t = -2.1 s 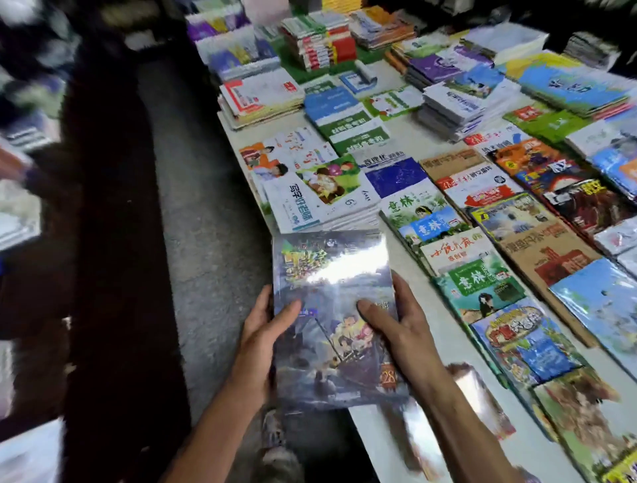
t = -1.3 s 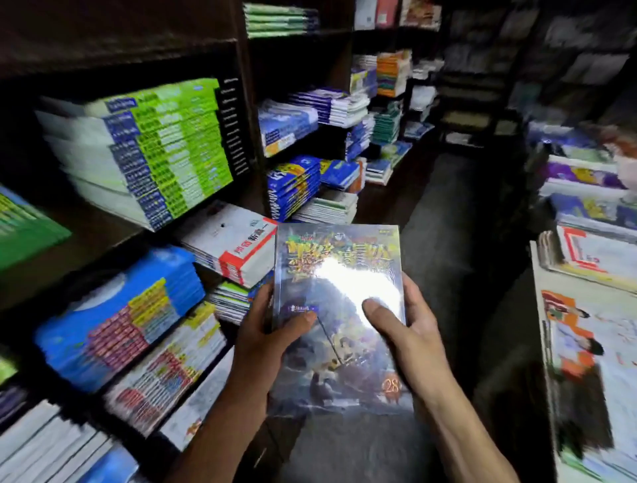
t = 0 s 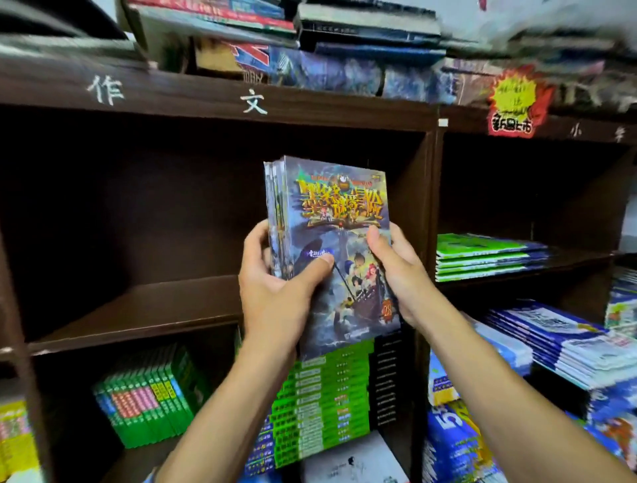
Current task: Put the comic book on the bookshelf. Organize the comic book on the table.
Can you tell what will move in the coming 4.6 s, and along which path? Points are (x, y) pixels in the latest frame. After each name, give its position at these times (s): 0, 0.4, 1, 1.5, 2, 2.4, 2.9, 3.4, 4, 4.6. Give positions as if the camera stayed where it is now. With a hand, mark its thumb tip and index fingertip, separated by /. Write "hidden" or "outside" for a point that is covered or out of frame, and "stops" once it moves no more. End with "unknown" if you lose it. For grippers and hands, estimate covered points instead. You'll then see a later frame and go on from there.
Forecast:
gray-blue shrink-wrapped comic stack: (333, 257) (352, 205) (390, 210) (392, 224) (384, 228) (388, 229) (389, 235) hidden hidden hidden
left hand: (332, 257)/(286, 218) (363, 228)/(322, 192) (385, 227)/(368, 203) (378, 274)/(368, 226) (362, 276)/(353, 238) (367, 275)/(362, 247) (409, 321)/(386, 279) outside unknown
right hand: (363, 229)/(366, 224) (357, 216)/(361, 217) (374, 216)/(379, 200) (385, 242)/(380, 240) (384, 255)/(376, 243) (377, 266)/(384, 249) (415, 449)/(445, 404) outside unknown

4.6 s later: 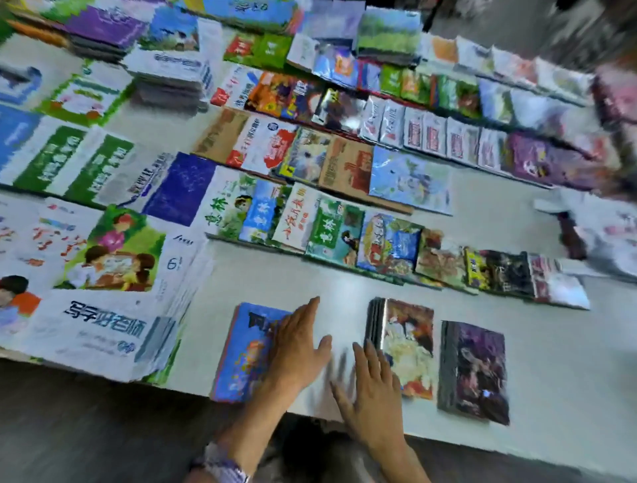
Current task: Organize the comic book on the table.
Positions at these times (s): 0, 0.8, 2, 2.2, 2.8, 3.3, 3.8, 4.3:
orange-covered manga stack: (403, 347) (413, 345) (416, 345) (418, 345) (392, 344) (401, 347) (284, 372) outside
purple-covered manga stack: (475, 371) (475, 371) (497, 382) (502, 372) (440, 357) (446, 356) (363, 329) outside
left hand: (331, 335)/(318, 297) (405, 355)/(382, 345) (493, 369)/(472, 350) (418, 343)/(407, 324) (403, 337)/(382, 335) (416, 341)/(392, 334) (283, 372)/(256, 361) outside
right hand: (339, 378)/(358, 347) (420, 361)/(422, 352) (506, 378)/(488, 371) (516, 370)/(487, 362) (451, 351)/(428, 353) (456, 349)/(433, 352) (367, 329)/(345, 324) outside

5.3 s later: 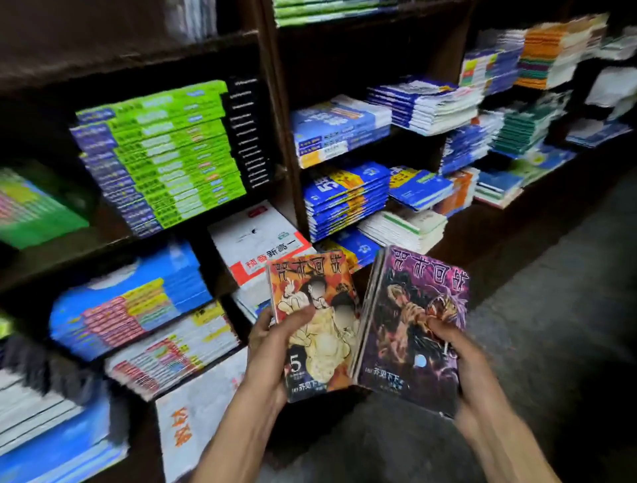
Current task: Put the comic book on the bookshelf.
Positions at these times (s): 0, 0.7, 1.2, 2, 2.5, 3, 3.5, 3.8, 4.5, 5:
orange-covered manga stack: (317, 325) (48, 160) outside outside outside outside outside outside outside outside
purple-covered manga stack: (413, 331) (185, 144) outside outside outside outside outside outside outside outside
left hand: (317, 316)/(295, 299) (64, 153)/(26, 149) outside outside outside outside outside outside (123, 45)/outside (126, 38)/(109, 12)
right hand: (420, 329)/(406, 328) (192, 137)/(199, 122) outside outside outside (141, 26)/(129, 2) outside outside outside (134, 2)/(144, 4)

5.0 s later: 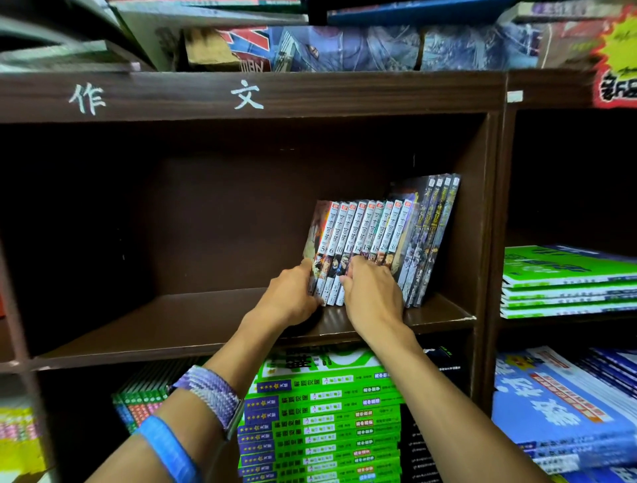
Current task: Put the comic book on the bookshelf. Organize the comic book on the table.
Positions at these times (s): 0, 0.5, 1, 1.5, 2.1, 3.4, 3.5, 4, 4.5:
left hand: (324, 297)/(318, 271) (314, 291)/(318, 276) (321, 299)/(309, 287) (313, 301)/(303, 297) (345, 352)/(332, 311) unknown
right hand: (344, 274)/(351, 272) (347, 295)/(351, 278) (353, 306)/(368, 295) (352, 306)/(361, 303) outside/(407, 422) unknown

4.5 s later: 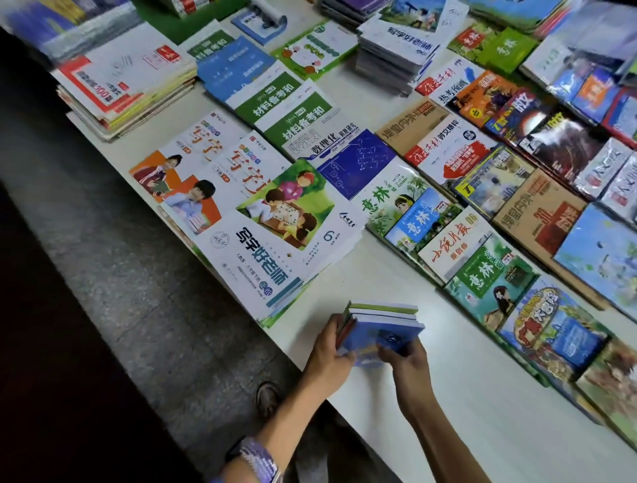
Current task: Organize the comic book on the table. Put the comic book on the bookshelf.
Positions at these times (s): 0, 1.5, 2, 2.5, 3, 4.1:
bright blue comic stack: (378, 335) (63, 406) hidden hidden hidden hidden
left hand: (348, 356)/(353, 325) (83, 448)/(61, 419) unknown
right hand: (379, 357)/(381, 329) (82, 401)/(84, 361) unknown

